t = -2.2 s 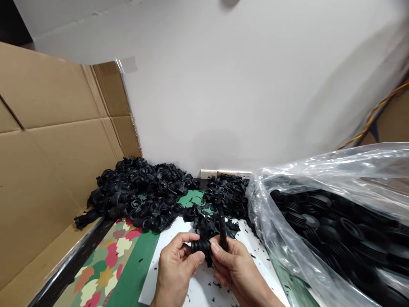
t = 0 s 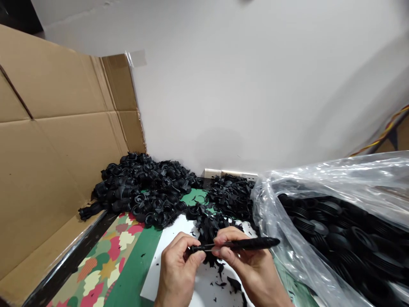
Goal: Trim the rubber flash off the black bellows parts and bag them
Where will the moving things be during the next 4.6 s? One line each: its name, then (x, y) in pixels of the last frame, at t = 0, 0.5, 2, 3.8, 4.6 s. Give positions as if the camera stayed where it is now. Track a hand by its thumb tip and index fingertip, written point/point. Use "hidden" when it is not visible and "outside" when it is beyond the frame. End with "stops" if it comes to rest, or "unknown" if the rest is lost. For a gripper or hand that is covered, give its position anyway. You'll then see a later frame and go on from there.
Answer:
black-handled trimming knife: (246, 244) (243, 253) (264, 235) (351, 202) (254, 218)
black rubber bellows part: (195, 250) (195, 252) (197, 239) hidden hidden
molded sheet of black bellows joined by flash: (210, 229) (210, 229) (210, 229) (214, 231) (230, 269)
left hand: (200, 251)/(203, 252) (200, 252)/(204, 254) (202, 245)/(198, 228) (196, 233)/(202, 228) (206, 250)/(214, 240)
right hand: (221, 247)/(217, 244) (217, 249)/(215, 256) (250, 239)/(246, 250) (334, 208)/(327, 211) (244, 222)/(239, 223)

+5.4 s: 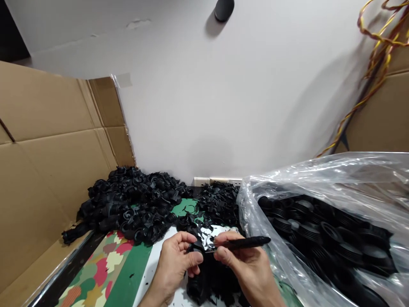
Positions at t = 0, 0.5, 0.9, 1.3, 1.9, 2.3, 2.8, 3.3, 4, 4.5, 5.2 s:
black-handled trimming knife: (243, 244) (237, 252) (251, 226) (241, 236) (198, 270) (202, 260) (207, 249) (224, 242) (200, 259) (206, 254) (216, 247)
black rubber bellows part: (197, 248) (199, 256) (201, 255) (196, 249) (193, 252) (180, 244) (181, 238) (197, 249) (193, 246) (184, 249) (186, 245)
molded sheet of black bellows joined by flash: (214, 280) (210, 285) (221, 273) (216, 272) (201, 287) (226, 270) (210, 262) stops
left hand: (205, 254)/(195, 242) (210, 262)/(197, 248) (207, 264)/(198, 241) (199, 249)/(195, 239) (201, 245)/(193, 243) (186, 232)/(178, 235) (176, 225)/(178, 227) (192, 234)/(195, 234) (195, 240)/(193, 235) (188, 233)/(182, 241) (187, 232)/(185, 236)
right hand: (217, 247)/(217, 242) (211, 252)/(210, 255) (231, 225)/(232, 227) (227, 237)/(221, 238) (209, 256)/(204, 257) (192, 289)/(193, 300) (220, 234)/(213, 235) (202, 245)/(214, 258) (206, 254)/(203, 257) (185, 282)/(184, 293) (207, 245)/(206, 252)

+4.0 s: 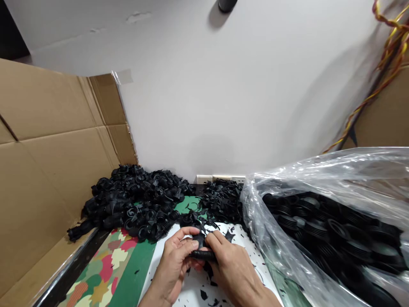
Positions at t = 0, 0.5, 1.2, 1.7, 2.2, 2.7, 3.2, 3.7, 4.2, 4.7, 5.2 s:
black-handled trimming knife: (204, 255) (211, 251) (221, 244) (225, 238) (247, 231) (231, 240) (229, 245) (220, 241) (227, 236) (233, 236) (235, 236)
black rubber bellows part: (197, 243) (189, 246) (191, 242) (202, 246) (184, 233) (189, 239) (192, 241) (203, 247) (207, 250) (210, 249) (212, 254)
left hand: (200, 236)/(197, 232) (193, 230)/(186, 237) (191, 229)/(190, 233) (200, 231)/(203, 241) (185, 225)/(188, 228) (185, 228)/(191, 229) (188, 229)/(193, 231) (198, 230)/(200, 243) (205, 240)/(197, 244) (206, 250)/(211, 246) (202, 246)/(211, 254)
right hand: (210, 251)/(207, 253) (190, 278)/(189, 288) (211, 242)/(211, 248) (215, 240)/(212, 241) (231, 224)/(230, 234) (219, 233)/(217, 240) (215, 237)/(215, 247) (206, 236)/(207, 256) (209, 235)/(204, 235) (212, 236)/(209, 237) (212, 238)/(211, 238)

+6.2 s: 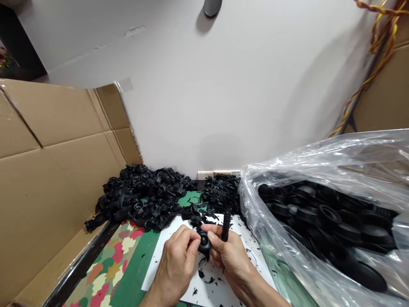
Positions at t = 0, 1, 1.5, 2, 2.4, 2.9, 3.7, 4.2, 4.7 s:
left hand: (197, 238)/(200, 248) (197, 234)/(198, 245) (196, 237)/(203, 252) (198, 229)/(197, 240) (187, 217)/(180, 235) (200, 227)/(197, 229) (196, 231)/(205, 237) (199, 232)/(203, 245) (198, 235)/(199, 245)

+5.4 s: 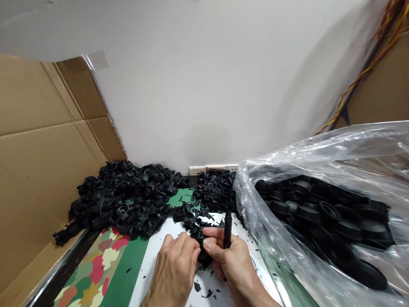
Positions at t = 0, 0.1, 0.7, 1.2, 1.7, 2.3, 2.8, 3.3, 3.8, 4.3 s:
black-handled trimming knife: (228, 232) (225, 233) (224, 233) (225, 232) (227, 227) (227, 230) (226, 229) (228, 228) (228, 228) (237, 216)
black rubber bellows part: (203, 248) (203, 250) (200, 248) (201, 250) (202, 244) (206, 247) (201, 245) (202, 241) (200, 242) (192, 236)
left hand: (193, 245)/(198, 257) (193, 247)/(199, 261) (196, 237)/(190, 253) (187, 226)/(189, 243) (195, 239)/(196, 244) (198, 243)/(203, 258) (191, 238)/(189, 254) (188, 233)/(190, 245) (197, 239)/(198, 253) (189, 232)/(187, 249)
right hand: (201, 239)/(205, 233) (200, 241)/(204, 234) (199, 240)/(202, 235) (201, 242)/(202, 239) (204, 229)/(204, 232) (200, 235)/(207, 234) (199, 234)/(205, 234) (205, 230)/(206, 238) (204, 231)/(205, 237) (221, 214)/(213, 216)

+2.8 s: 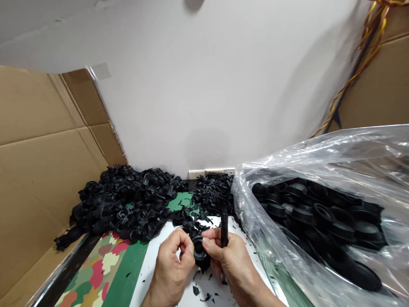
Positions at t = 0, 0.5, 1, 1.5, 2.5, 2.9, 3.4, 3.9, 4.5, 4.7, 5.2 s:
black-handled trimming knife: (224, 232) (226, 231) (225, 230) (233, 219) (238, 244) (236, 252) (255, 228) (215, 233) (219, 232) stops
black rubber bellows part: (199, 248) (200, 244) (198, 244) (191, 239) (198, 242) (197, 243) (198, 243) (200, 247) (204, 248) (206, 249) (207, 251)
left hand: (190, 241)/(188, 257) (186, 235)/(189, 248) (195, 242)/(196, 255) (188, 235)/(186, 252) (193, 239)/(195, 254) (196, 242)/(194, 255) (193, 239)/(193, 255) (198, 242)/(196, 253) (190, 250)/(200, 247) (193, 247)/(203, 247) (196, 244)/(204, 257)
right hand: (198, 237)/(204, 238) (203, 233)/(204, 241) (201, 234)/(203, 240) (218, 217)/(211, 219) (209, 242)/(210, 240) (207, 246)/(204, 248) (232, 223)/(227, 232) (202, 236)/(203, 253) (209, 234)/(212, 254) (211, 234)/(214, 257) (211, 236)/(215, 255)

